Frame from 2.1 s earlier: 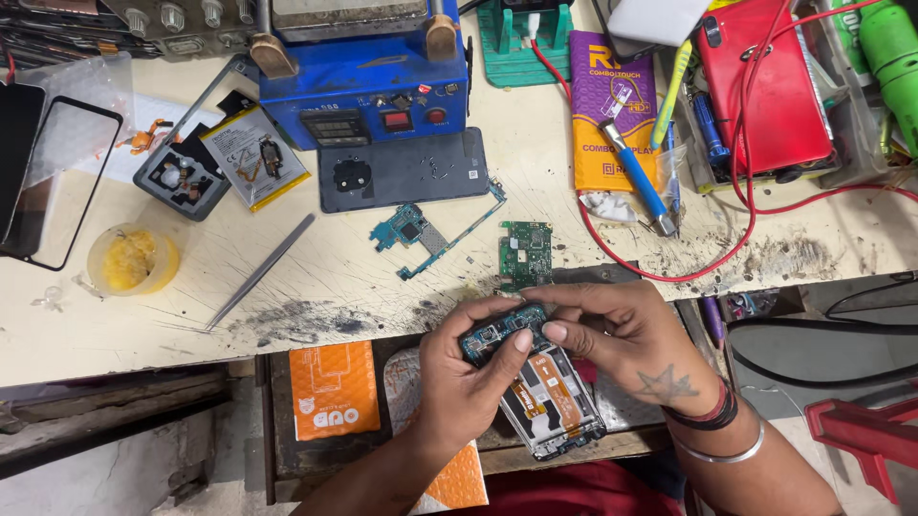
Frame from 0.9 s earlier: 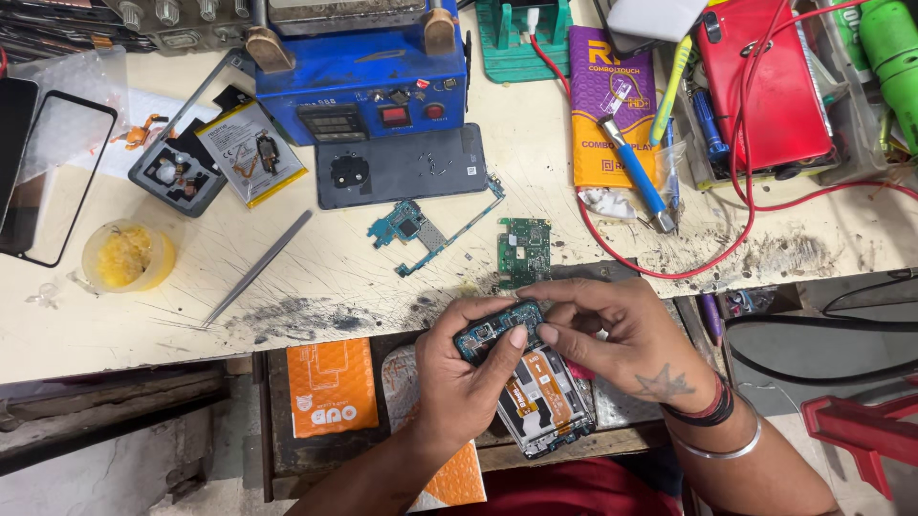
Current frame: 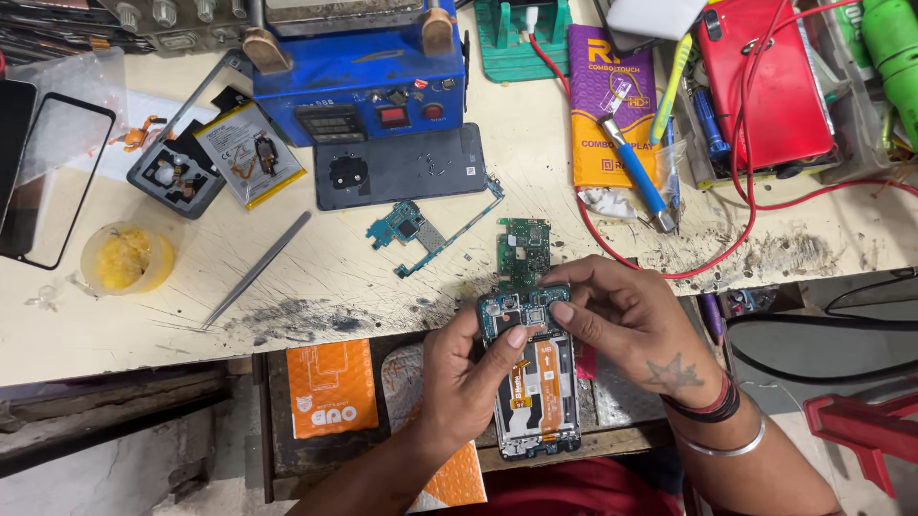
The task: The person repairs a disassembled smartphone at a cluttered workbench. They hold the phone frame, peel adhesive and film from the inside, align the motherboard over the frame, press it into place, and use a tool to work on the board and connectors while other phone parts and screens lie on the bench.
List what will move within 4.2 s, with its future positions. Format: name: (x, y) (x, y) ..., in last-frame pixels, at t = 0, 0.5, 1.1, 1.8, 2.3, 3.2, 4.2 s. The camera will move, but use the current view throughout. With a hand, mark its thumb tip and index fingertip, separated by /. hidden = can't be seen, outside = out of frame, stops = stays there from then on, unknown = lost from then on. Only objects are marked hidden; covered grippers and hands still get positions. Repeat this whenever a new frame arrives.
blue phone motherboard: (525, 314) (536, 298) (534, 299) stops
left hand: (518, 336)/(527, 328) (535, 339)/(543, 311) (527, 332)/(541, 313) stops
right hand: (559, 314)/(548, 284) (574, 295)/(561, 268) (567, 297)/(558, 269) (567, 308)/(558, 277) stops

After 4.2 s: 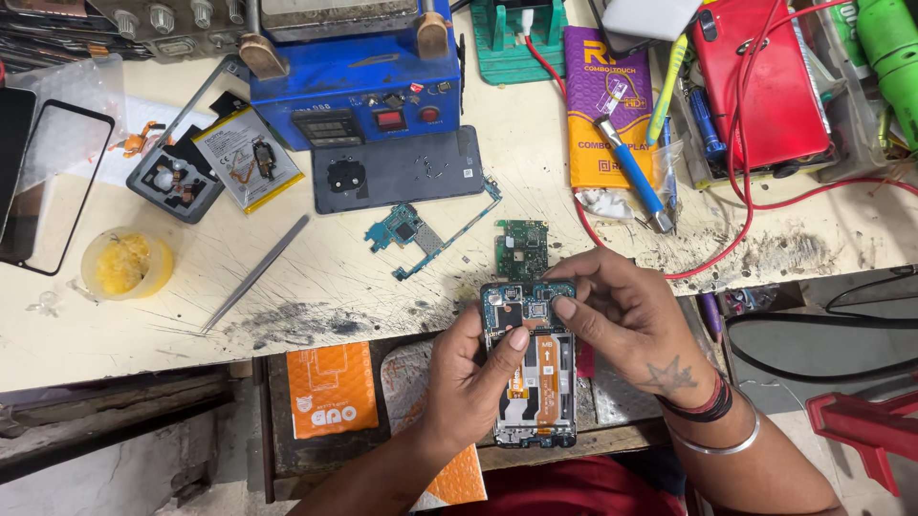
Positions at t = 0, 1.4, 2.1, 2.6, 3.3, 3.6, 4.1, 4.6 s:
left hand: (520, 335)/(532, 317) (515, 329)/(527, 301) (509, 330)/(491, 269) (511, 332)/(491, 274) (509, 328)/(484, 274) stops
right hand: (564, 310)/(552, 280) (562, 303)/(551, 274) (558, 311)/(548, 278) (554, 310)/(548, 282) (543, 329)/(537, 273) (538, 329)/(532, 270) (532, 325)/(534, 264) (534, 324)/(536, 260)

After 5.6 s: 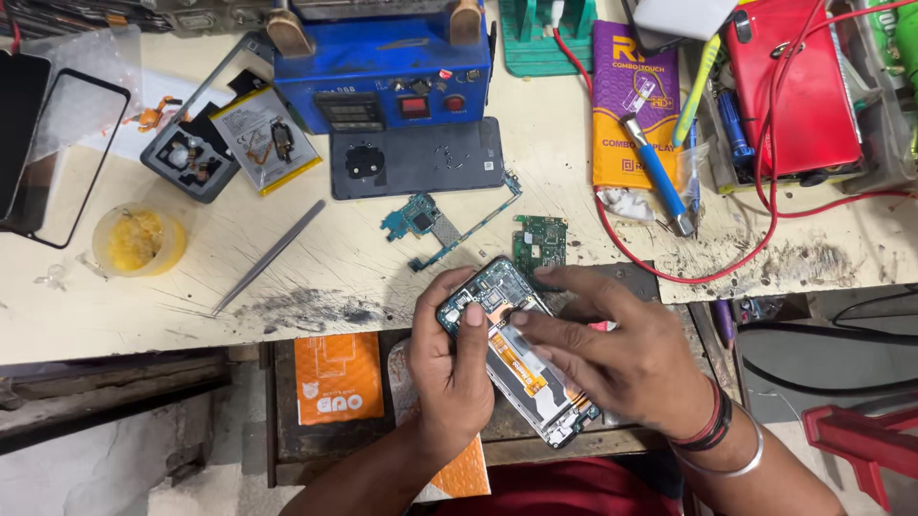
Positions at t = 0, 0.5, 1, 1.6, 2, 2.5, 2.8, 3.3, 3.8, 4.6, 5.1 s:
left hand: (475, 312)/(472, 278) (466, 306)/(461, 271) (466, 305)/(461, 267) (463, 304)/(458, 268) (463, 301)/(458, 264) (467, 302)/(459, 260) (472, 302)/(463, 262) (468, 307)/(466, 265) stops
right hand: (540, 353)/(520, 319) (533, 349)/(506, 315) (533, 358)/(497, 312) (525, 355)/(498, 308) (520, 365)/(486, 326) (540, 368)/(486, 321) (542, 379)/(490, 325) (550, 328)/(534, 298) (539, 342)/(507, 320) stops

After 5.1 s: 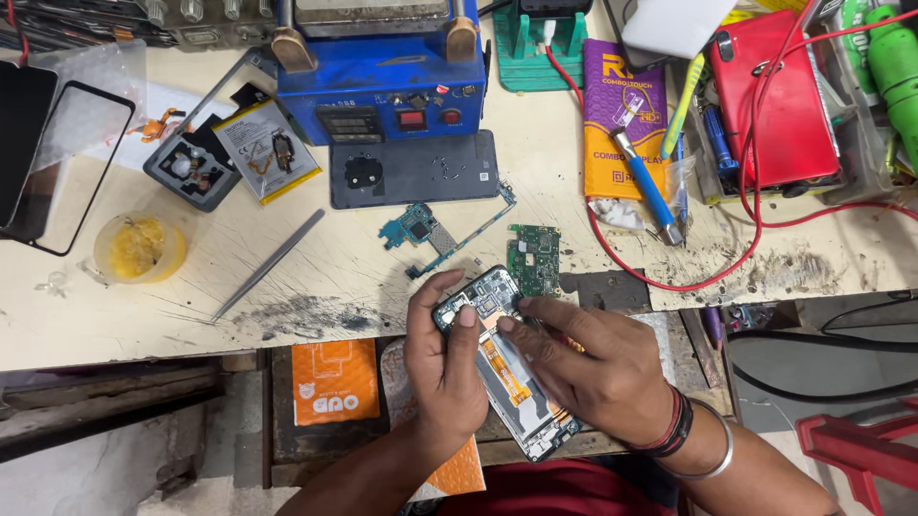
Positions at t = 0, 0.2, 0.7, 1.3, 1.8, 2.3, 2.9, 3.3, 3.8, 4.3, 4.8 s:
disassembled smartphone frame: (509, 365) (509, 365) (511, 371) (511, 360) (512, 367) (513, 363) (518, 364) (523, 371) (540, 385) stops
blue phone motherboard: (479, 302) (479, 302) (481, 305) (480, 301) (480, 304) (481, 301) (486, 304) (496, 311) (514, 330) stops
left hand: (466, 312)/(462, 277) (468, 311)/(463, 277) (468, 317)/(464, 288) (467, 312)/(464, 286) (470, 313)/(463, 294) (468, 314)/(462, 294) (477, 315)/(472, 296) (489, 322)/(480, 300) (500, 342)/(494, 318) stops
right hand: (529, 350)/(506, 324) (527, 349)/(505, 323) (533, 356)/(507, 328) (536, 340)/(509, 316) (532, 352)/(503, 324) (534, 345)/(506, 320) (540, 341)/(524, 319) (533, 339)/(536, 324) (536, 350)/(539, 305) (539, 350)/(533, 322) (534, 343)/(528, 316)

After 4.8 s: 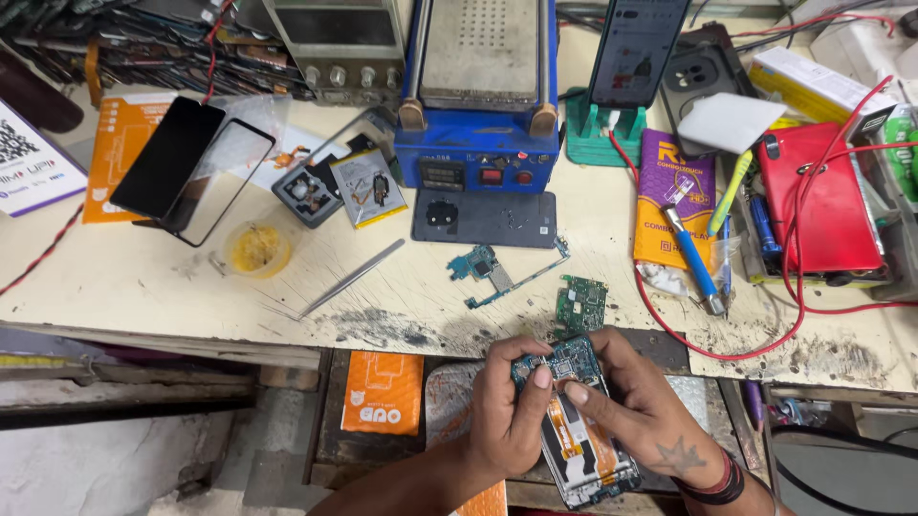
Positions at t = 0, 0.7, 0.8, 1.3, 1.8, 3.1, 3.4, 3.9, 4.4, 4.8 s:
disassembled smartphone frame: (575, 424) (579, 414) (576, 417) (563, 435) (555, 422) (553, 422) (553, 418) (559, 437) (585, 475) (575, 465)
blue phone motherboard: (556, 367) (566, 353) (561, 352) (559, 362) (551, 359) (537, 358) (538, 354) (559, 373) (577, 400) (562, 372)
small black phone component: (380, 188) (380, 188) (380, 188) (380, 188) (370, 184) (365, 187) (411, 220) (507, 288) (640, 384) (599, 390)
left hand: (543, 372)/(543, 350) (555, 369)/(576, 355) (549, 365)/(575, 364) (550, 372)/(567, 378) (547, 369)/(557, 375) (543, 372)/(555, 362) (546, 370)/(554, 371) (553, 386)/(564, 387) (566, 414)/(589, 408) (537, 388)/(572, 338)
right hand: (572, 388)/(568, 362) (582, 377)/(582, 350) (576, 377)/(579, 352) (515, 311)/(520, 281) (351, 204)/(352, 182) (364, 210)/(366, 200) (370, 201)/(364, 189) (453, 277)/(437, 257) (657, 401)/(646, 390) (620, 411)/(607, 394)

